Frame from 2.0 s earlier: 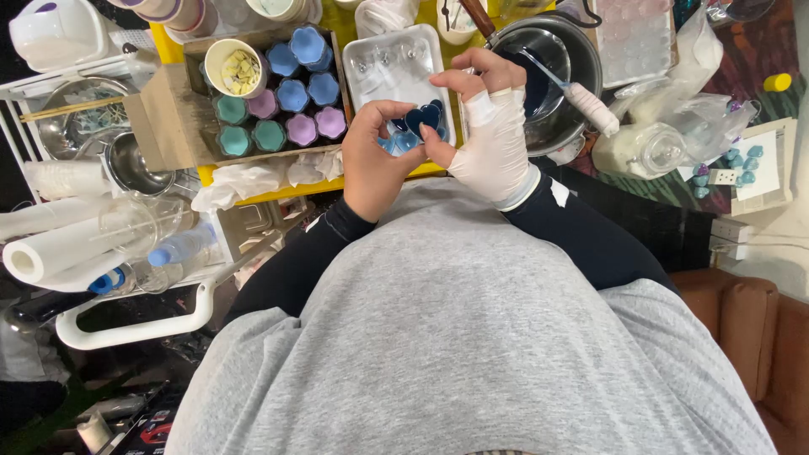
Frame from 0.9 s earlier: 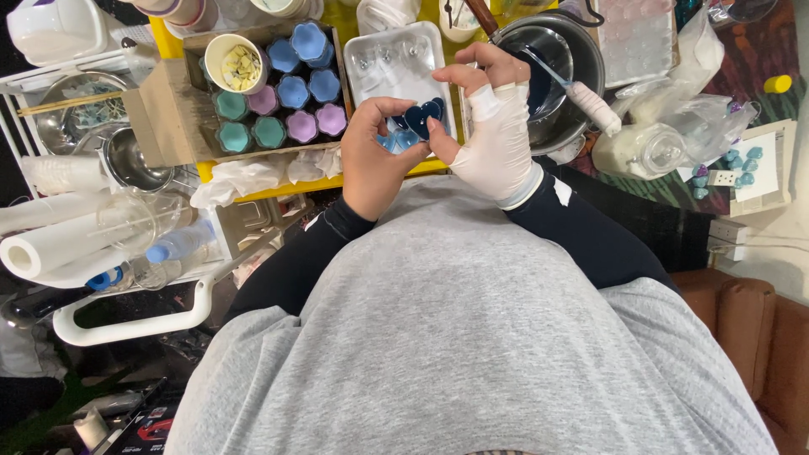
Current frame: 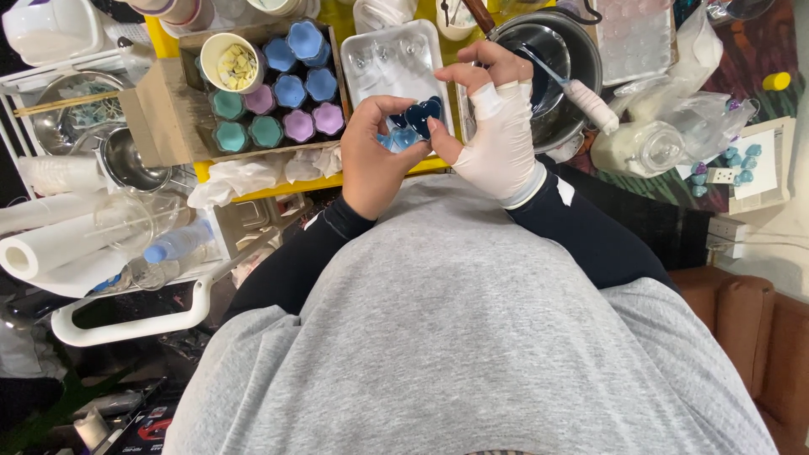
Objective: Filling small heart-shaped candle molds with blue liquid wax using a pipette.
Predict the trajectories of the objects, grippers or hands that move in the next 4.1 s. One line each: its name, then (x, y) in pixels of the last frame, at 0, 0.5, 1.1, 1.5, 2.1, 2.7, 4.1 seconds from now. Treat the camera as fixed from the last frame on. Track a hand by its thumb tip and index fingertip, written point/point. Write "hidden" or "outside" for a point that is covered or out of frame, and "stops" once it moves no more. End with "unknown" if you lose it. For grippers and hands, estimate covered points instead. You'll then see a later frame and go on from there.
dark blue wax-filled heart mold: (422, 118) (421, 119) (418, 120) (411, 124) (407, 125) (419, 121) (426, 116)
left hand: (427, 143)/(408, 106) (429, 143)/(408, 108) (420, 145)/(403, 108) (417, 145)/(399, 109) (407, 137)/(396, 109) (369, 82)/(376, 67) (369, 60)/(368, 52)
right hand: (436, 123)/(445, 78) (423, 121)/(436, 76) (417, 143)/(430, 86) (398, 145)/(409, 86) (397, 141)/(405, 88) (406, 134)/(418, 86) (411, 132)/(425, 84)

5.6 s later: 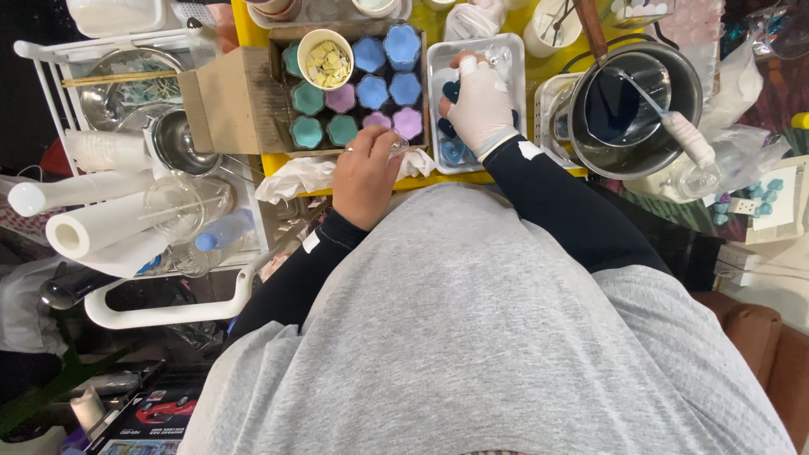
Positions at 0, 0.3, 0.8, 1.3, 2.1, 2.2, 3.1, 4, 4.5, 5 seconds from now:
dark blue wax-filled heart mold: (451, 91) (447, 93) (445, 93) (445, 96) (438, 76) stops
clear heart mold: (398, 149) (401, 148) (398, 148) (400, 148) (475, 147) (474, 152) (450, 129) (507, 121) (507, 122) (496, 118)
long metal spoon with wrapped handle: (666, 118) (666, 118) (666, 118) (666, 118) (666, 118) (666, 118) (666, 118) (644, 109) (648, 105) (609, 88)
left hand: (399, 157)/(395, 137) (402, 157)/(398, 136) (399, 158)/(396, 136) (402, 156)/(400, 136) (457, 170)/(472, 136) (462, 169)/(476, 129) (451, 151)/(446, 107) (500, 141)/(498, 98) (501, 143)/(495, 100) (491, 139)/(489, 95)
right hand: (447, 99)/(456, 65) (442, 103)/(452, 69) (440, 102)/(448, 70) (439, 107)/(448, 71) (473, 164)/(464, 118) (485, 159)/(472, 119) (616, 126)/(579, 97) (626, 132)/(646, 118) (621, 156)/(658, 129) (584, 97)/(600, 88)

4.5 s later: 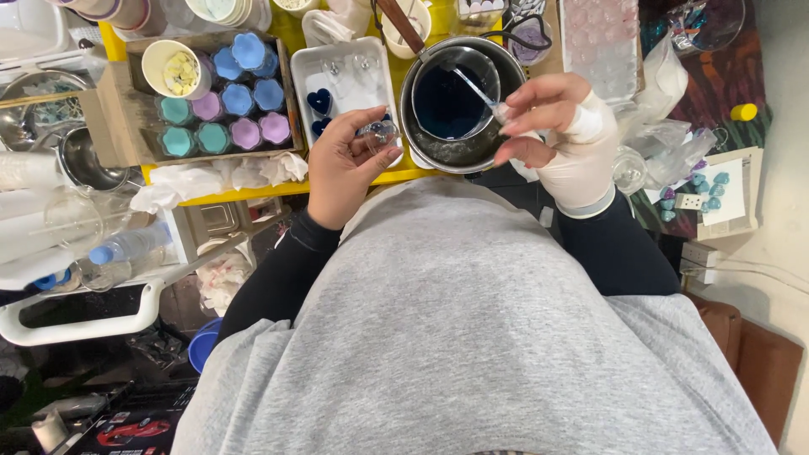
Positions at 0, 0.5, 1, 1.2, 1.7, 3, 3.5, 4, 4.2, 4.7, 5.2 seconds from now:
clear heart mold: (380, 133) (373, 130) (353, 124) (351, 120) (343, 120) (365, 130) (374, 128) (386, 137) (387, 136) (386, 127) (399, 96)
long metal spoon with wrapped handle: (498, 110) (474, 94) (461, 69) (459, 58) (457, 64) (471, 93) (496, 88) (520, 93) (522, 89) (515, 93) (517, 95)
left hand: (395, 151)/(384, 110) (386, 148)/(378, 106) (363, 143)/(360, 100) (359, 140)/(357, 98) (351, 141)/(350, 99) (375, 155)/(377, 117) (382, 147)/(380, 99) (395, 159)/(384, 121) (394, 163)/(387, 117) (395, 155)/(386, 107) (410, 121)/(393, 76)
right hand: (489, 159)/(512, 132) (458, 104)/(469, 94) (441, 88)/(461, 81) (455, 87)/(453, 76) (431, 57)/(433, 56) (481, 148)/(516, 116) (511, 105)/(522, 93) (553, 102)/(562, 93) (556, 94)/(563, 88) (557, 79)/(558, 79) (565, 85)/(565, 83)

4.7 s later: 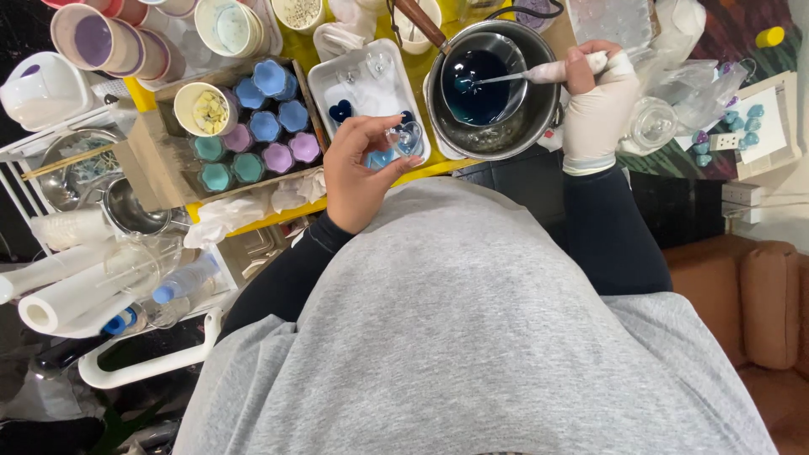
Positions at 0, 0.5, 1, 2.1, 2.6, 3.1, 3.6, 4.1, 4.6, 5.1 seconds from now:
clear heart mold: (404, 138) (413, 103) (442, 101) (460, 100) (454, 97) (437, 103) (428, 98) (443, 98) (452, 104) (452, 103)
long metal spoon with wrapped handle: (532, 75) (535, 77) (568, 83) (542, 113) (578, 101) (524, 92) (529, 87) (556, 82) (547, 101) (531, 119)
left hand: (418, 163)/(401, 117) (427, 126)/(404, 85) (454, 127)/(432, 89) (470, 126)/(447, 87) (466, 124)/(440, 86) (448, 129)/(421, 94) (440, 122)/(415, 89) (454, 125)/(431, 88) (463, 128)/(442, 91) (462, 128)/(440, 91)
right hand: (576, 51)/(576, 51) (587, 56)/(586, 53) (636, 66)/(637, 67) (575, 122)/(590, 136) (637, 100)/(644, 101) (561, 75)/(561, 72) (581, 66)/(580, 64) (623, 64)/(620, 61) (600, 95)/(605, 97) (562, 131)/(576, 142)

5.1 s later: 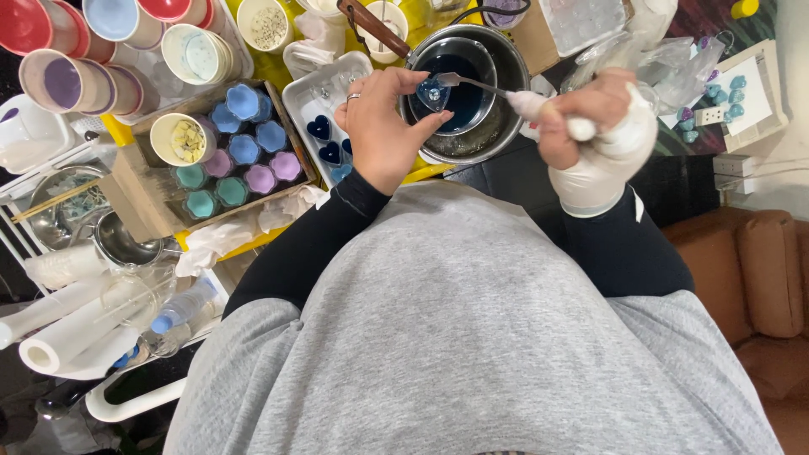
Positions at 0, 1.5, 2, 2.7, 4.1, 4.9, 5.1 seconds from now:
clear heart mold: (434, 92) (415, 94) (427, 96) (424, 95) (425, 97) (421, 93) (412, 92)
long metal spoon with wrapped handle: (512, 97) (529, 65) (517, 83) (537, 80) (520, 82) (528, 85) (516, 75)
left hand: (447, 116)/(420, 81) (427, 120)/(402, 87) (440, 121)/(415, 86) (434, 120)/(411, 89) (436, 121)/(412, 87) (433, 120)/(408, 89) (426, 119)/(399, 88)
right hand: (544, 106)/(559, 115) (591, 40)/(591, 44) (566, 71)/(574, 66) (588, 79)/(594, 77) (576, 65)/(576, 69) (576, 83)/(581, 87) (551, 67)/(556, 63)

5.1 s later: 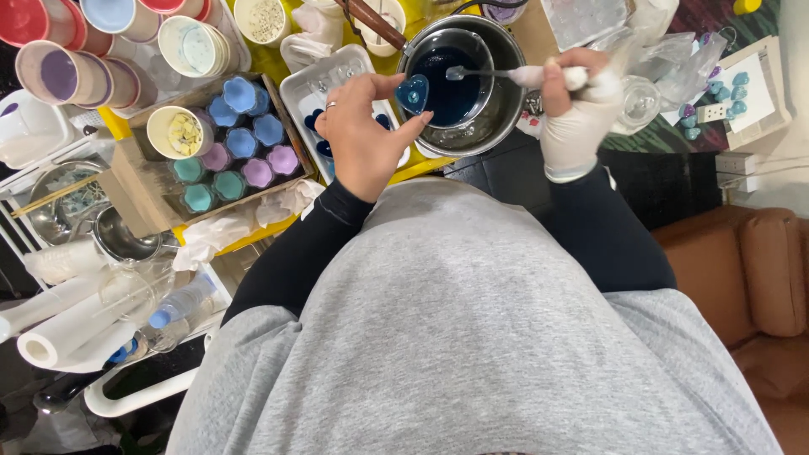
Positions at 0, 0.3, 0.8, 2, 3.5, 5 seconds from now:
clear heart mold: (412, 92) (408, 91) (411, 95) (430, 100) (392, 129) (402, 87)
long metal spoon with wrapped handle: (516, 76) (503, 67) (515, 65) (512, 108) (528, 43) (519, 35)
left hand: (426, 119)/(399, 88) (422, 117)/(395, 89) (424, 120)/(398, 89) (442, 126)/(420, 93) (410, 148)/(389, 107) (413, 109)/(388, 70)
right hand: (551, 67)/(556, 64) (535, 49)/(537, 46) (568, 44)/(569, 37) (544, 118)/(556, 125) (567, 22)/(569, 19) (566, 5)/(567, 3)

